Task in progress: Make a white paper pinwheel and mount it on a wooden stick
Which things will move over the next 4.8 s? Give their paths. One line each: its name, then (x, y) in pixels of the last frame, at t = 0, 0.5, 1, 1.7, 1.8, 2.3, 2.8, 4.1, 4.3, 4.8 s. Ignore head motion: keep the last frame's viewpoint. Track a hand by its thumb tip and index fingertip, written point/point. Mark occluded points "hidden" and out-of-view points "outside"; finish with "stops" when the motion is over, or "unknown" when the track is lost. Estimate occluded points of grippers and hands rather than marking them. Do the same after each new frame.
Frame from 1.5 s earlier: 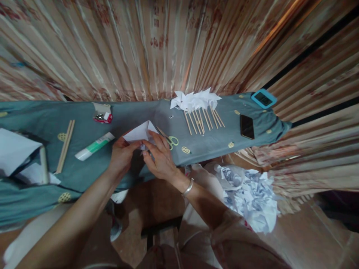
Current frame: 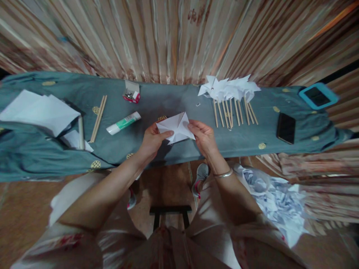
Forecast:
white paper square with diagonal cuts: (176, 129) (175, 132) (175, 132) (172, 134) (172, 134) (172, 137) stops
left hand: (175, 133)/(170, 123) (173, 137)/(169, 128) (174, 137)/(170, 128) (175, 136)/(171, 128) (175, 136)/(171, 128) (174, 136)/(169, 129) (175, 137)/(172, 129) stops
right hand: (187, 125)/(187, 123) (184, 128)/(186, 125) (186, 129)/(186, 127) (185, 134)/(178, 131) (185, 135)/(178, 133) (184, 136)/(175, 133) stops

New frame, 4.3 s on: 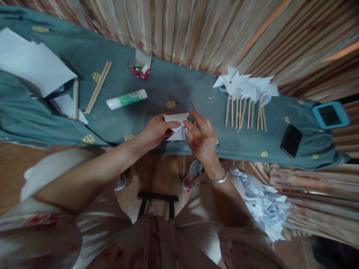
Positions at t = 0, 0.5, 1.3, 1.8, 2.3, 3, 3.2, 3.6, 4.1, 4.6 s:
white paper square with diagonal cuts: (178, 126) (177, 126) (176, 127) (176, 127) (177, 123) (181, 127) (181, 127) (183, 127) (189, 123) (187, 124)
left hand: (181, 126)/(181, 118) (182, 125)/(181, 119) (181, 126)/(178, 118) (182, 124)/(176, 117) (182, 125)/(178, 113) (183, 128)/(177, 108) (183, 128)/(178, 108) (185, 127)/(180, 110) (182, 124)/(180, 118) (187, 125)/(182, 124)
right hand: (189, 126)/(180, 120) (189, 126)/(181, 123) (188, 128)/(180, 122) (187, 129)/(179, 123) (192, 126)/(190, 113) (184, 126)/(184, 130) (185, 126)/(186, 131) (184, 126)/(187, 132) (190, 122)/(193, 130) (190, 122)/(192, 132)

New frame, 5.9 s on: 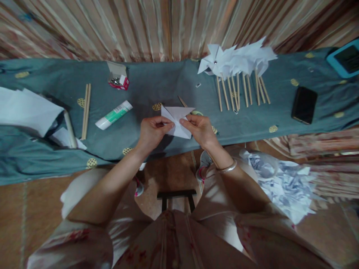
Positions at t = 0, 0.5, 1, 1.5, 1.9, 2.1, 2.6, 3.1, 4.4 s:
white paper square with diagonal cuts: (177, 122) (177, 120) (176, 121) (175, 120) (176, 120) (176, 120) (176, 119) (176, 125) (172, 129)
left hand: (176, 124)/(173, 125) (175, 121)/(172, 123) (175, 118)/(171, 120) (174, 120)/(171, 122) (174, 120)/(171, 122) (175, 120)/(172, 122) (174, 119)/(172, 121) (172, 125)/(171, 127) (163, 130)/(166, 132)
right hand: (177, 120)/(183, 128) (178, 118)/(182, 128) (181, 116)/(186, 129) (182, 114)/(187, 129) (180, 114)/(185, 129) (181, 113)/(185, 128) (182, 113)/(183, 128) (179, 121)/(180, 131) (180, 129)/(173, 125)

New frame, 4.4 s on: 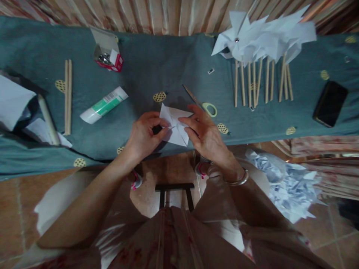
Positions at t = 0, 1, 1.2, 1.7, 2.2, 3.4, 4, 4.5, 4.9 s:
green and white glue stick: (105, 105) (105, 105) (105, 105) (105, 105) (105, 105) (105, 105) (106, 106) (144, 108) (179, 135)
white glue stick cap: (87, 117) (87, 117) (87, 117) (87, 117) (87, 117) (87, 117) (105, 121) (125, 125) (154, 148)
left hand: (165, 127)/(169, 129) (167, 128)/(169, 130) (167, 127)/(169, 130) (167, 127)/(169, 130) (166, 127)/(166, 125) (164, 134)/(168, 131) (109, 115)/(99, 97) (138, 120)/(138, 111) (170, 149)/(175, 136)
right hand: (187, 127)/(178, 121) (183, 126)/(176, 127) (180, 127)/(174, 127) (180, 128)/(173, 130) (178, 128)/(173, 125) (182, 132)/(171, 129) (177, 121)/(173, 108) (183, 116)/(181, 107) (169, 143)/(172, 137)

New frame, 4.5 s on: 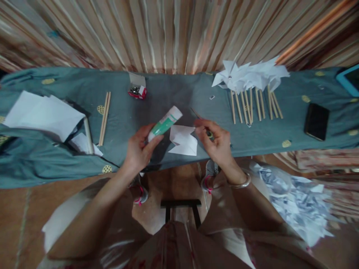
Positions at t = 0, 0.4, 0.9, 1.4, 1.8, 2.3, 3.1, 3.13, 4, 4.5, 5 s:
green and white glue stick: (164, 125) (192, 145) (202, 131) (194, 132) (192, 131) (190, 131) (197, 128) (201, 125) (201, 128) (192, 130) (193, 130)
white glue stick cap: (152, 137) (174, 155) (161, 141) hidden hidden hidden hidden hidden hidden hidden hidden
left hand: (160, 134)/(159, 127) (185, 156)/(188, 146) (165, 144)/(168, 133) (186, 159)/(186, 148) (190, 160)/(188, 145) (188, 160)/(188, 144) (188, 159)/(187, 145) (188, 159)/(187, 145) (175, 152)/(177, 138) (183, 158)/(186, 149) (183, 158)/(186, 148)
right hand: (195, 130)/(193, 124) (187, 150)/(187, 146) (196, 133)/(199, 137) (186, 138)/(192, 135) (185, 138)/(189, 134) (184, 138)/(187, 134) (190, 133)/(193, 133) (193, 131)/(195, 131) (192, 134)/(196, 132) (185, 136)/(192, 136) (185, 137)/(193, 137)

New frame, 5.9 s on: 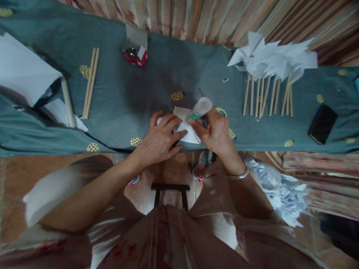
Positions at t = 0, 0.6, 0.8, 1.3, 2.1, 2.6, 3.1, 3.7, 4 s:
green and white glue stick: (198, 112) (224, 104) (216, 108) (198, 112) (178, 122) (146, 104) stops
white glue stick cap: hidden (163, 122) (162, 122) (164, 118) (161, 127) (143, 118) (127, 110) stops
left hand: (182, 146)/(185, 135) (169, 137)/(173, 113) (158, 127)/(164, 117) (170, 126)/(168, 112) (173, 129)/(172, 117) (148, 114)/(145, 94) (177, 133)/(181, 131) (178, 128)/(184, 128) (178, 130)/(184, 128)
right hand: (187, 119)/(195, 120) (221, 105)/(218, 108) (214, 111)/(213, 111) (205, 111)/(200, 108) (181, 123)/(179, 121) (200, 125)/(202, 119) (195, 125)/(191, 124) (193, 127)/(188, 127) (193, 127)/(188, 127)

